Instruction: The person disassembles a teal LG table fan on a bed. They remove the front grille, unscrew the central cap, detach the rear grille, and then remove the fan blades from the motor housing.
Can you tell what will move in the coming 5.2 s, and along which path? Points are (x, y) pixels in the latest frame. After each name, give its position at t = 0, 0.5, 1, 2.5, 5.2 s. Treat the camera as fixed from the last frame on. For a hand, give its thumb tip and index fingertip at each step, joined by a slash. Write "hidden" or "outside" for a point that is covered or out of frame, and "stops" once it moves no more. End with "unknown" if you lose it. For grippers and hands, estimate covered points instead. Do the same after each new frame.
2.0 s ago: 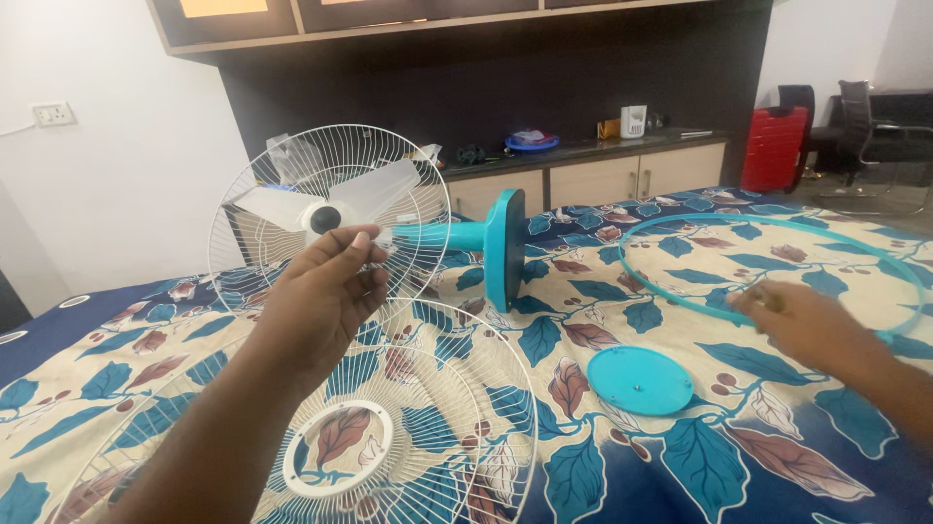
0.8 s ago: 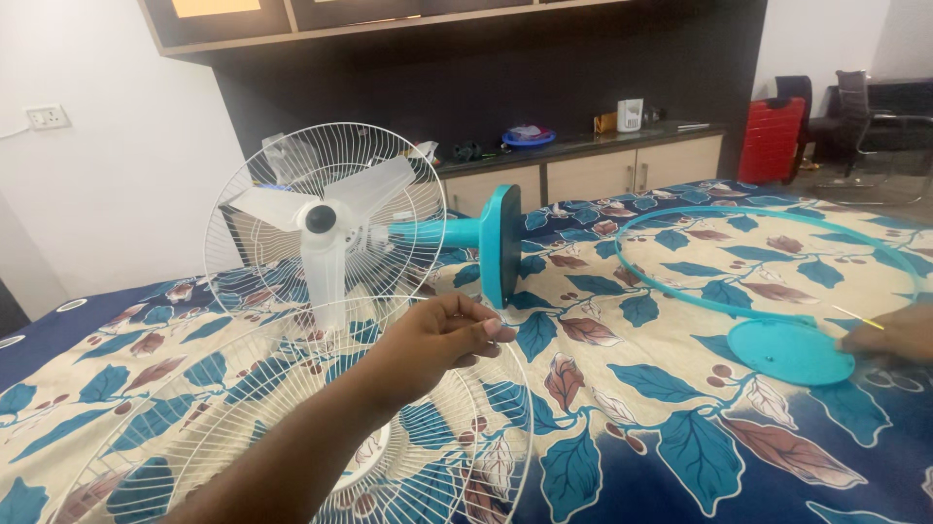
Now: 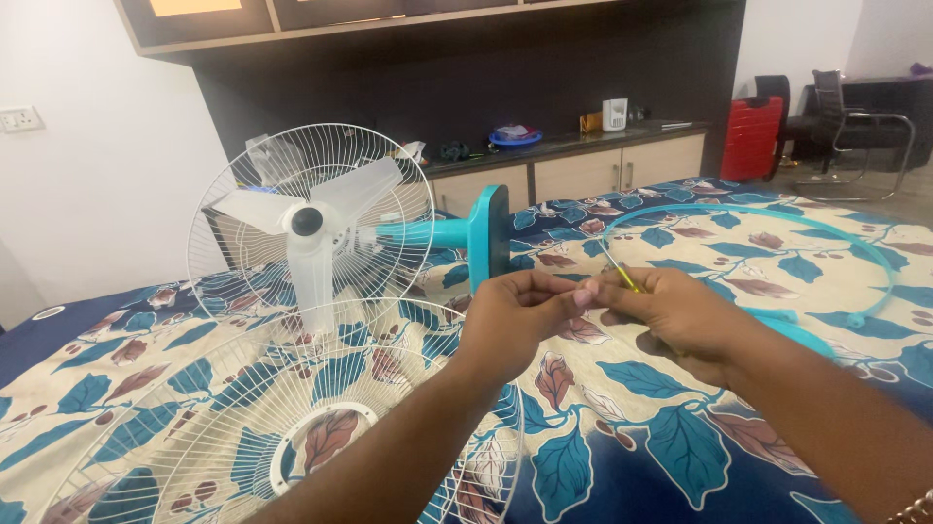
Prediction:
white wire front grille: (321, 434) (321, 434) (321, 434) (293, 425) (675, 242)
yellow screwdriver: (627, 278) (670, 312) (741, 308) (506, 377) hidden
left hand: (581, 300)/(575, 300) (611, 327)/(603, 319) (610, 335)/(609, 319) outside/(33, 386) (428, 230)/(426, 213)
right hand: (590, 295)/(589, 308) (624, 320)/(627, 335) (707, 331)/(711, 329) (490, 352)/(486, 357) unknown

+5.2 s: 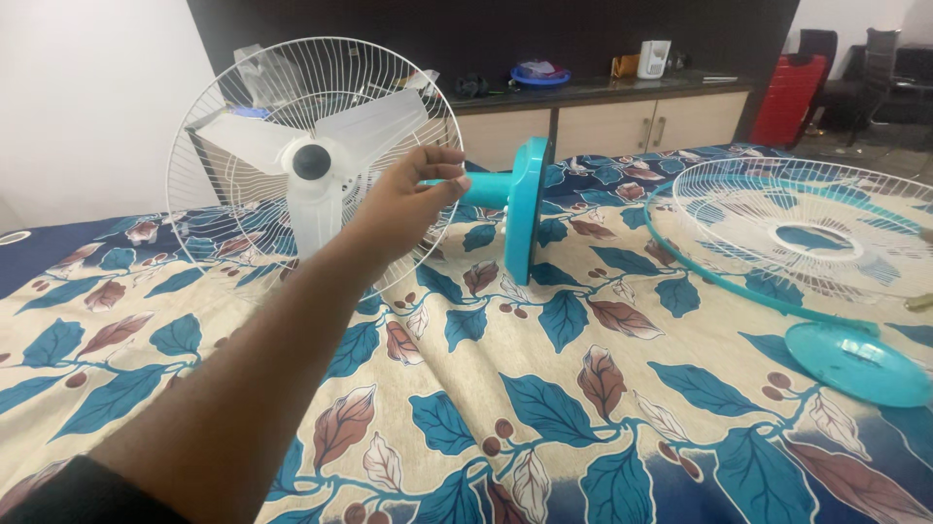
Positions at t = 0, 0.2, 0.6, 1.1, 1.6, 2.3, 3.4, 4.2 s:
teal table fan: (357, 172) (357, 172) (357, 172) (364, 181) (369, 177) (384, 159) (364, 258) (349, 290)
yellow screwdriver: hidden (844, 259) (574, 249) hidden hidden hidden hidden (519, 156)
left hand: (467, 182)/(464, 161) (372, 173)/(371, 154) (226, 243)/(164, 245) (235, 278)/(261, 288) (254, 285)/(241, 261) (246, 265)/(233, 219) (171, 476)/(140, 400) (216, 311)/(212, 236)

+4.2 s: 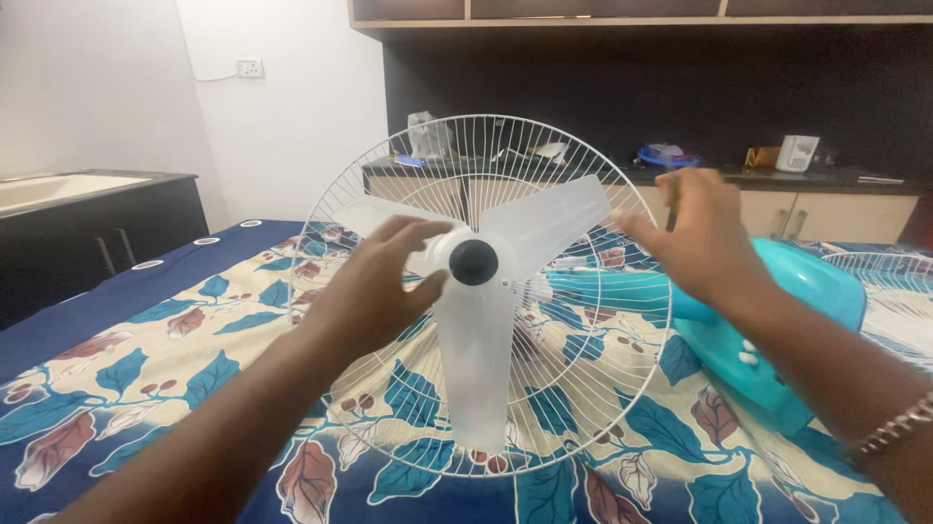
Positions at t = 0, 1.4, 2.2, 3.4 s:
yellow screwdriver: (672, 211) (533, 216) (535, 114) (628, 304)
left hand: (443, 284)/(447, 236) (490, 263)/(489, 250) (482, 276)/(487, 256) (484, 279)/(495, 249)
right hand: (628, 217)/(668, 204) (545, 292)/(521, 215) (536, 173)/(547, 136) (620, 327)/(624, 282)

